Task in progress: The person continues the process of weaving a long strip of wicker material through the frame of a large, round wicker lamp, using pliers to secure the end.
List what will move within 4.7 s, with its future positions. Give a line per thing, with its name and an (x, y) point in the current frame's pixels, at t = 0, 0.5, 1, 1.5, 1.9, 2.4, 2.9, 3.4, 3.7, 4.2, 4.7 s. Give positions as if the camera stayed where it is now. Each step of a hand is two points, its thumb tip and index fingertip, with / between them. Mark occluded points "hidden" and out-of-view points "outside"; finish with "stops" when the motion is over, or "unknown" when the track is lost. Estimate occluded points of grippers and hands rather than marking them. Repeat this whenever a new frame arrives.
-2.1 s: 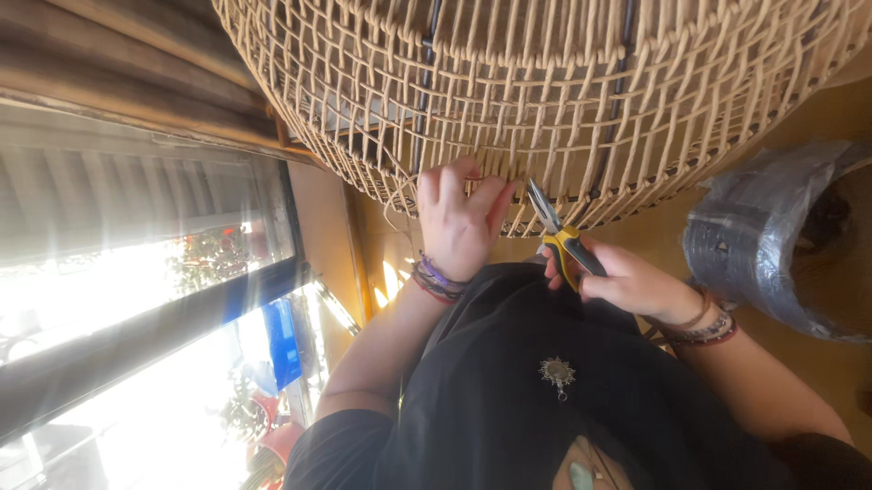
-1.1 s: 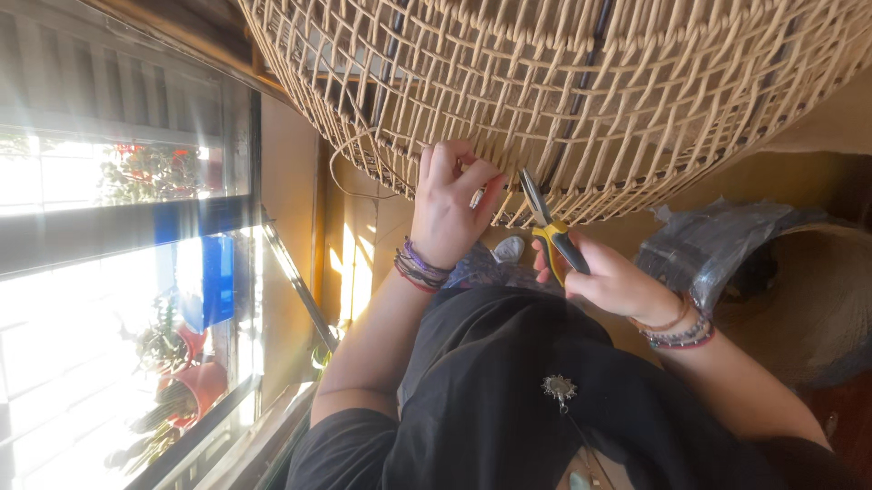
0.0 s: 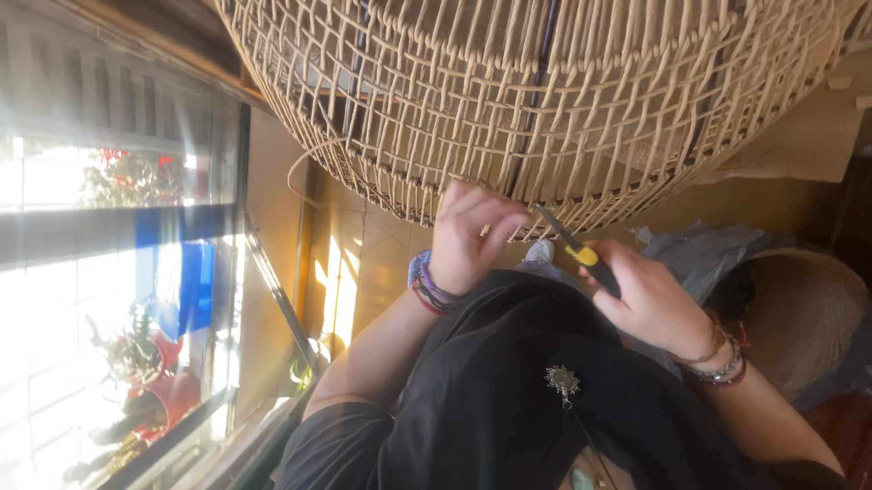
yellow and black needle-nose pliers: (585, 255) (552, 238) (543, 228) (611, 244) (593, 234) (607, 214) (697, 219) (782, 200) (765, 131) (801, 79) (775, 115)
long wicker strip: (511, 199) (507, 190) (509, 182) (550, 189) (537, 196) (546, 175) (604, 180) hidden hidden hidden (599, 184)
large round wicker lamp: (518, 88) (525, 94) (519, 91) (535, 82) (551, 82) (555, 73) (577, 76) (648, 9) outside (679, 9) (622, 68)
left hand: (529, 218)/(527, 214) (501, 189)/(488, 202) (512, 186)/(495, 199) (499, 203)/(497, 190) (539, 186)/(530, 192) (523, 201)/(513, 203) (540, 198)/(532, 193) (778, 202)/(798, 200) (835, 164)/(857, 163) (792, 163)/(810, 157) (496, 217)/(490, 205)
right hand: (601, 283)/(586, 254) (572, 283)/(554, 272) (558, 266)/(536, 257) (631, 275)/(626, 248) (608, 272)/(590, 261) (631, 251)/(631, 223) (702, 253)/(700, 224) (755, 224)/(750, 220) (729, 156)/(751, 155) (781, 125)/(795, 125) (636, 195)/(619, 169)

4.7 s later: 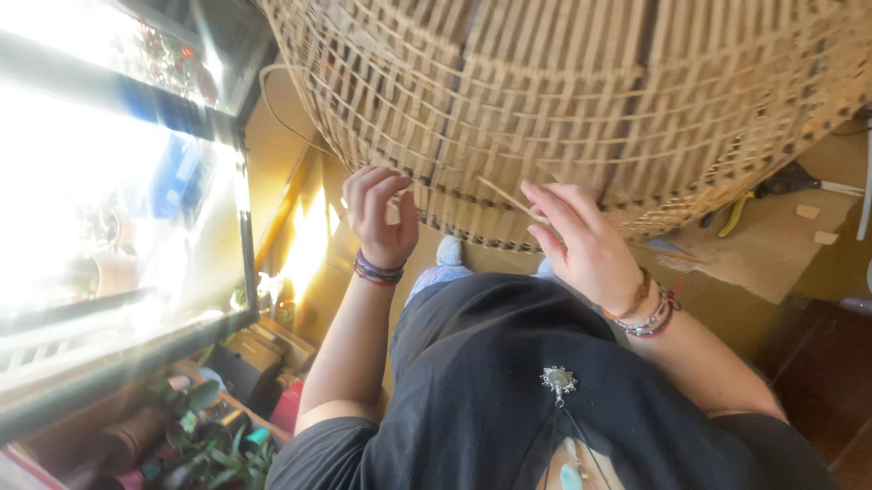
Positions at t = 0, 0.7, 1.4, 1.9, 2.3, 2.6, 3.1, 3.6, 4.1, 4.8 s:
long wicker strip: (515, 203) (465, 195) (525, 228) (575, 264) (541, 222) (598, 263) (589, 236) (553, 240) (517, 198) (543, 231)
large round wicker lamp: (559, 102) (516, 81) (542, 81) (542, 72) (538, 65) (538, 58) (540, 62) (546, 62) stops
left hand: (408, 192)/(408, 181) (426, 176)/(424, 169) (421, 172)/(423, 165) stops
right hand: (536, 221)/(525, 190) (464, 197)/(453, 194) (494, 217)/(496, 224) (520, 229)/(514, 222) (491, 217)/(489, 229) (598, 275)/(558, 272) (621, 301)/(593, 302) (528, 244)/(517, 228) (516, 226)/(506, 207) (523, 206)/(510, 233)

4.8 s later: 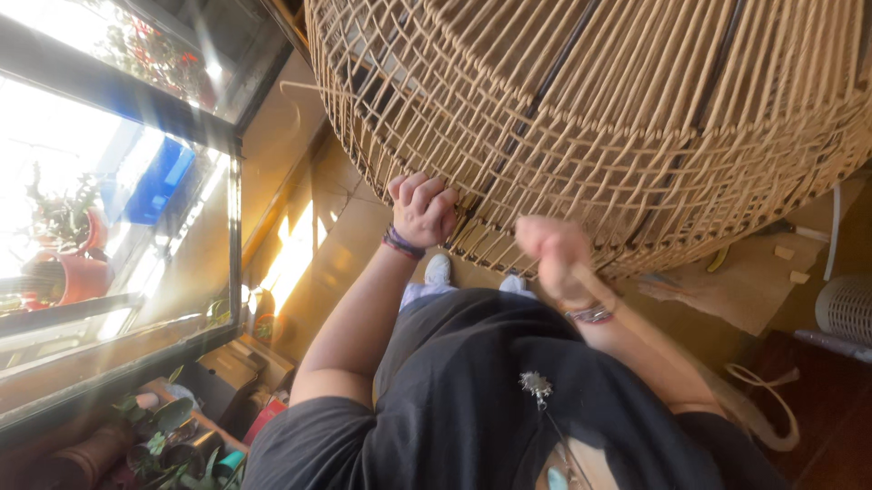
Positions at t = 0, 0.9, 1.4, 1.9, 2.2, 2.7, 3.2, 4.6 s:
long wicker strip: (572, 265) (583, 270) (605, 269) (626, 286) (530, 252) (546, 251) (530, 232) (572, 233)
large round wicker lamp: (586, 114) (596, 106) (593, 109) (594, 104) (596, 109) (600, 113) (603, 107) (612, 96)
right hand: (562, 243)/(541, 266) (559, 247)/(553, 269) (588, 284)/(590, 289) (688, 307)/(655, 334) (506, 272)/(516, 258) (519, 245)/(522, 260) (522, 264)/(522, 233) (568, 281)/(567, 268)

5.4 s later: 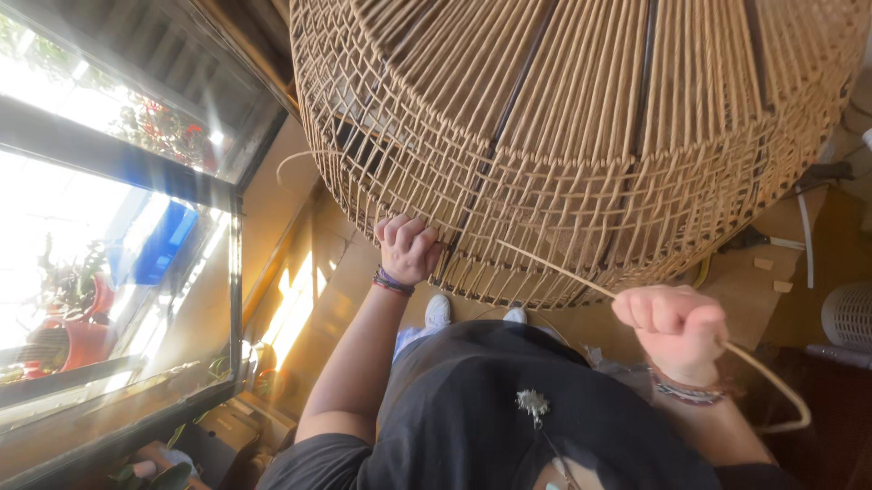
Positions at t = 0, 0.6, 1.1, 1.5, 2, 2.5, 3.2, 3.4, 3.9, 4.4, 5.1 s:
long wicker strip: (627, 299) (562, 274) (517, 260) (622, 301) (614, 298) (591, 281) (540, 250) (528, 253) (596, 290) (597, 293) (516, 254)
large round wicker lamp: (570, 133) (567, 138) (563, 144) (567, 145) (564, 143) (568, 136) (569, 139) (567, 141) (563, 148) (564, 150) (546, 158)
right hand: (728, 309)/(680, 337) (530, 275)/(542, 246) (508, 264)/(489, 254) (643, 305)/(629, 336) (657, 312)/(634, 337) (610, 300)/(593, 321) (540, 258)/(522, 230) (527, 267)/(512, 244) (665, 284)/(639, 319) (547, 341)/(534, 347) (508, 257)/(525, 265)

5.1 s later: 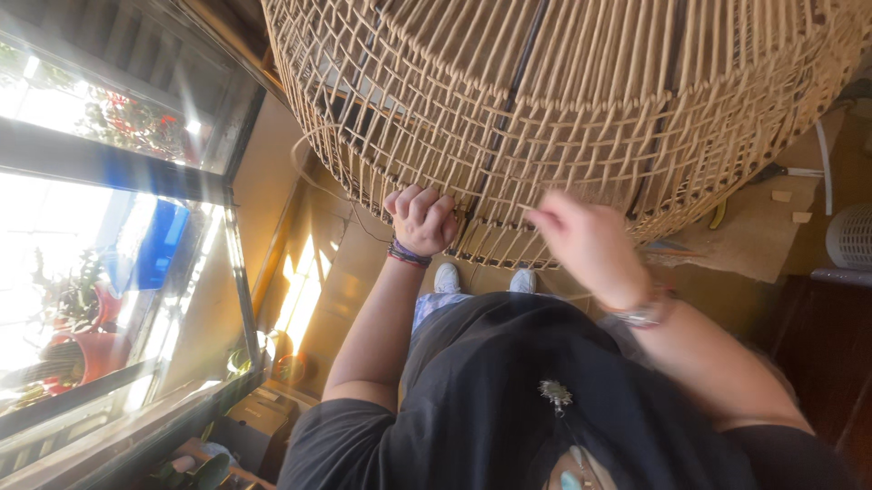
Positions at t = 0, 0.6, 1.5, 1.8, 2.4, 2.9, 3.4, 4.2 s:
long wicker strip: (537, 214) (621, 244) (602, 234) (613, 225) (568, 216) (530, 207) (546, 210) (537, 209)
large round wicker lamp: (559, 106) (566, 88) (552, 93) (551, 100) (554, 97) stops
right hand: (529, 218)/(548, 224) (628, 249)/(623, 255) (605, 241)/(610, 244) (615, 234)/(634, 248) (559, 225)/(571, 217) (517, 208)/(530, 215) (542, 216)/(553, 219) (519, 224)/(542, 219)

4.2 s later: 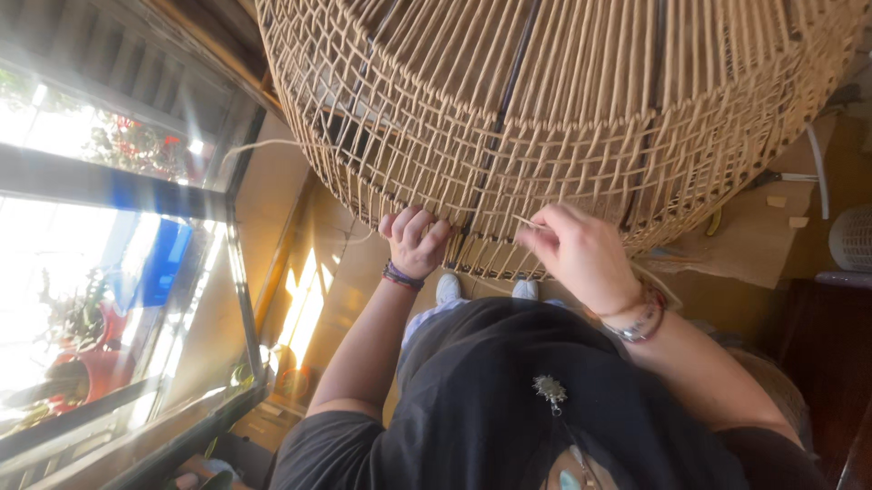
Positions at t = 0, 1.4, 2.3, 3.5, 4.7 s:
long wicker strip: (534, 225) (559, 228) (621, 227) (548, 227) (524, 217)
large round wicker lamp: (552, 116) (553, 115) (533, 111) (525, 112) (519, 123)
left hand: (440, 222)/(446, 224) (449, 246)/(454, 227) (450, 237)/(452, 228) (422, 230)/(426, 219) (443, 235)/(427, 216)
right hand: (517, 240)/(539, 235) (559, 232)/(565, 239) (623, 232)/(644, 259) (538, 249)/(553, 240) (511, 218)/(545, 238)

